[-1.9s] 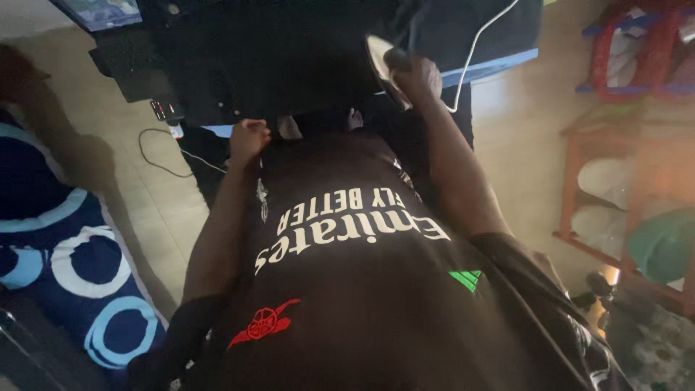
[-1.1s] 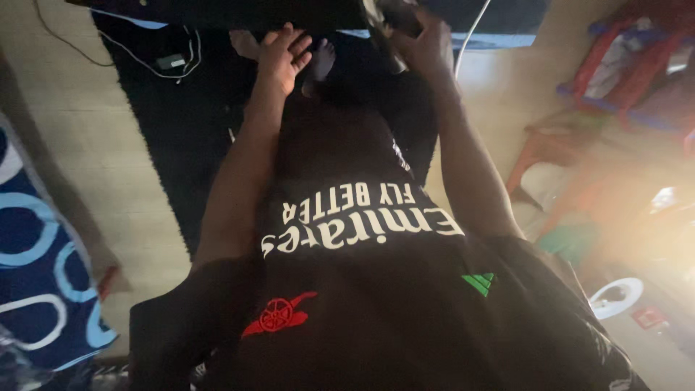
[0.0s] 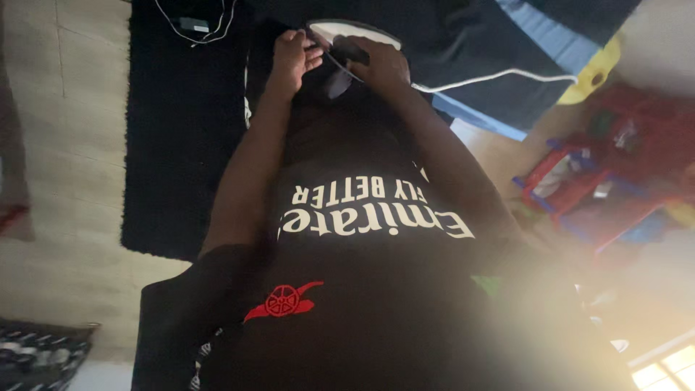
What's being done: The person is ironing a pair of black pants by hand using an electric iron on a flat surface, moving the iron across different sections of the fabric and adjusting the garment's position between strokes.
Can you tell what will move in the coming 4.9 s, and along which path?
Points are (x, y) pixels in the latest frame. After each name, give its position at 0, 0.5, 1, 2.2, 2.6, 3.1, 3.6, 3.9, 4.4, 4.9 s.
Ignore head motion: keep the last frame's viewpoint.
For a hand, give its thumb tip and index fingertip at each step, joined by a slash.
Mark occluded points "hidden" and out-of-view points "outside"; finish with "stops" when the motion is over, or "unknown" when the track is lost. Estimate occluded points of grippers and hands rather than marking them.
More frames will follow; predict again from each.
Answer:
electric iron with white cord: (354, 48) (359, 35) (371, 43) (452, 44) (457, 51) (464, 55) (471, 58) (461, 54) (410, 39) (428, 36)
left hand: (301, 30)/(307, 32) (307, 41)/(311, 38) (309, 32)/(301, 22) (304, 26)/(293, 16) (305, 24)/outside (309, 20)/outside (309, 20)/(296, 1) (306, 17)/outside (305, 23)/outside (303, 24)/(288, 8)
right hand: (348, 66)/(351, 36) (349, 48)/(359, 20) (364, 53)/(376, 27) (447, 38)/(465, 26) (455, 46)/(473, 32) (465, 43)/(481, 38) (469, 52)/(481, 45) (453, 58)/(466, 43) (409, 44)/(422, 22) (426, 37)/(441, 27)

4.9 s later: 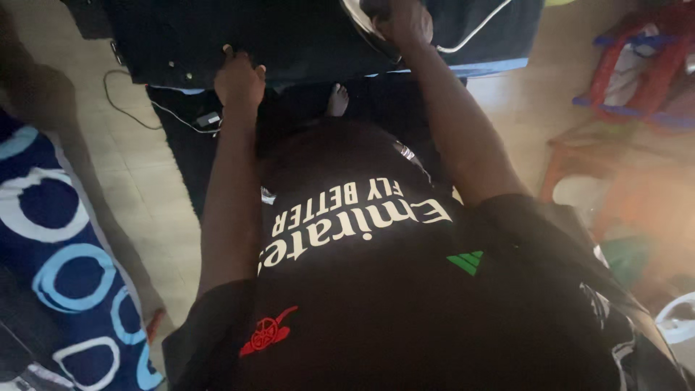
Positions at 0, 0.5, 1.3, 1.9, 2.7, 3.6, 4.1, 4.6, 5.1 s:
electric iron with white cord: (377, 20) (399, 18) (402, 26) (402, 23) (398, 31) (368, 52) (367, 58) (341, 30) (369, 14)
left hand: (261, 69)/(245, 62) (262, 70)/(241, 55) (262, 68)/(243, 60) (258, 66)/(242, 56) (256, 71)/(240, 68) (246, 72)/(245, 77) (263, 80)/(224, 28) (262, 86)/(224, 33) (261, 85)/(221, 31)
right hand: (375, 21)/(386, 4) (397, 18)/(404, 9) (404, 25)/(413, 9) (401, 27)/(409, 6) (399, 37)/(414, 25) (364, 69)/(366, 49) (362, 63)/(372, 45) (333, 33)/(337, 20) (369, 21)/(378, 4)

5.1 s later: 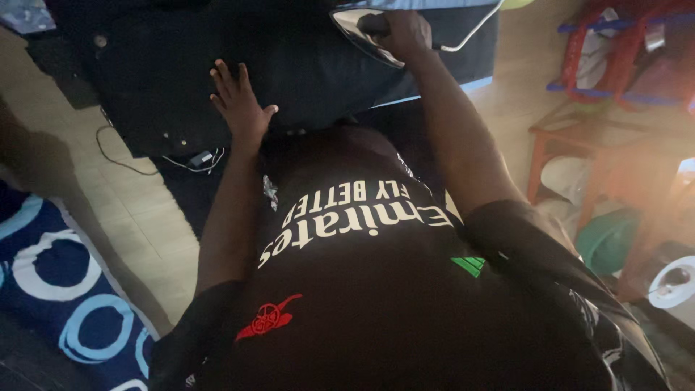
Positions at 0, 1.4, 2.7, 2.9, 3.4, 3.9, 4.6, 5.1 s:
electric iron with white cord: (371, 33) (410, 54) (375, 64) (365, 59) (336, 76) (352, 70) (366, 74) (372, 80)
right hand: (373, 38)/(379, 23) (412, 63)/(417, 47) (373, 70)/(382, 52) (363, 69)/(370, 51) (335, 84)/(332, 68) (354, 78)/(352, 63) (368, 82)/(372, 64) (372, 89)/(374, 71)

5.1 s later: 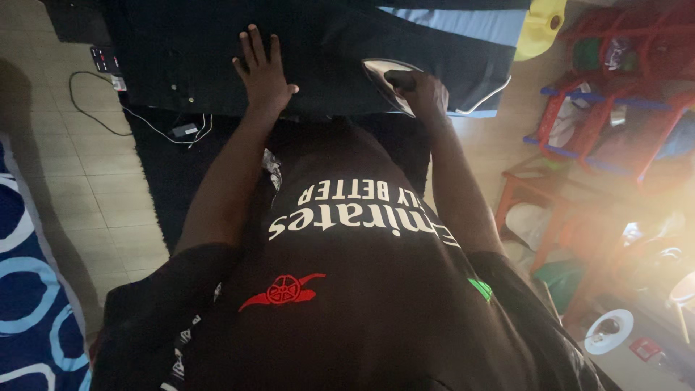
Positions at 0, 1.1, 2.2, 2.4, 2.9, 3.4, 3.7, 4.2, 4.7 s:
electric iron with white cord: (397, 83) (420, 70) (344, 53) (346, 40) (393, 23) (406, 42) (414, 57) (401, 63) (372, 50)
left hand: (296, 87)/(271, 35) (292, 82)/(277, 46) (274, 79)/(275, 82) (272, 77)/(272, 79) (266, 75)/(264, 83) (260, 78)/(259, 86) (260, 79)/(260, 82) (285, 86)/(286, 88) (292, 84)/(292, 88)
right hand: (396, 91)/(402, 75) (421, 77)/(431, 63) (337, 65)/(339, 44) (340, 51)/(335, 32) (391, 29)/(404, 9) (407, 52)/(413, 37) (415, 69)/(420, 50) (399, 71)/(395, 59) (371, 61)/(374, 39)

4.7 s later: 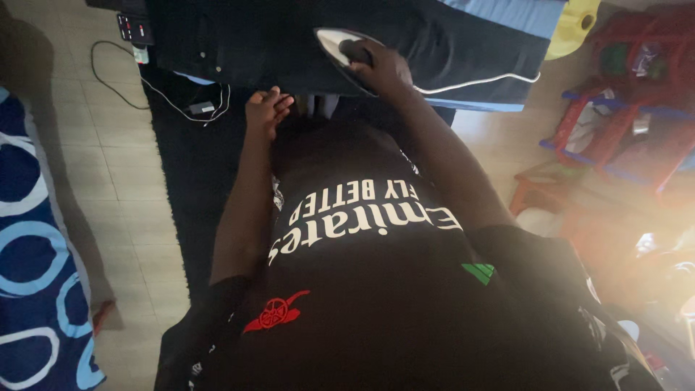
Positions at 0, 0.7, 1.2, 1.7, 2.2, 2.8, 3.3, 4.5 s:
electric iron with white cord: (354, 56) (372, 57) (374, 61) (390, 53) (391, 49) (404, 41) (394, 42) (414, 45)
left hand: (276, 89)/(277, 92) (265, 80)/(269, 88) (262, 69)/(235, 34) (268, 76)/(236, 35) (270, 71)/(235, 32) (267, 76)/(233, 36) (251, 72)/(225, 28) (305, 91)/(298, 47)
right hand: (353, 69)/(357, 44) (374, 66)/(382, 42) (376, 72)/(385, 44) (391, 63)/(405, 44) (392, 58)/(410, 38) (401, 49)/(417, 34) (391, 51)/(410, 34) (412, 53)/(429, 34)

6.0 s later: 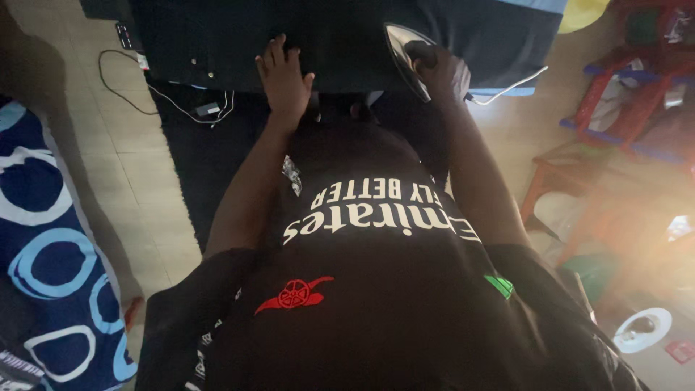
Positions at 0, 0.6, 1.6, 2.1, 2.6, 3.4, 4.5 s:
electric iron with white cord: (416, 58) (411, 59) (398, 42) (415, 34) (414, 30) (419, 13) (443, 24)
left hand: (311, 75)/(294, 49) (306, 88)/(287, 55) (304, 90)/(285, 54) (303, 88)/(284, 50) (306, 90)/(283, 53) stops
right hand: (417, 63)/(426, 51) (414, 65)/(423, 51) (397, 45)/(405, 32) (418, 40)/(433, 27) (408, 45)/(418, 21) (420, 16)/outside (442, 32)/(456, 7)

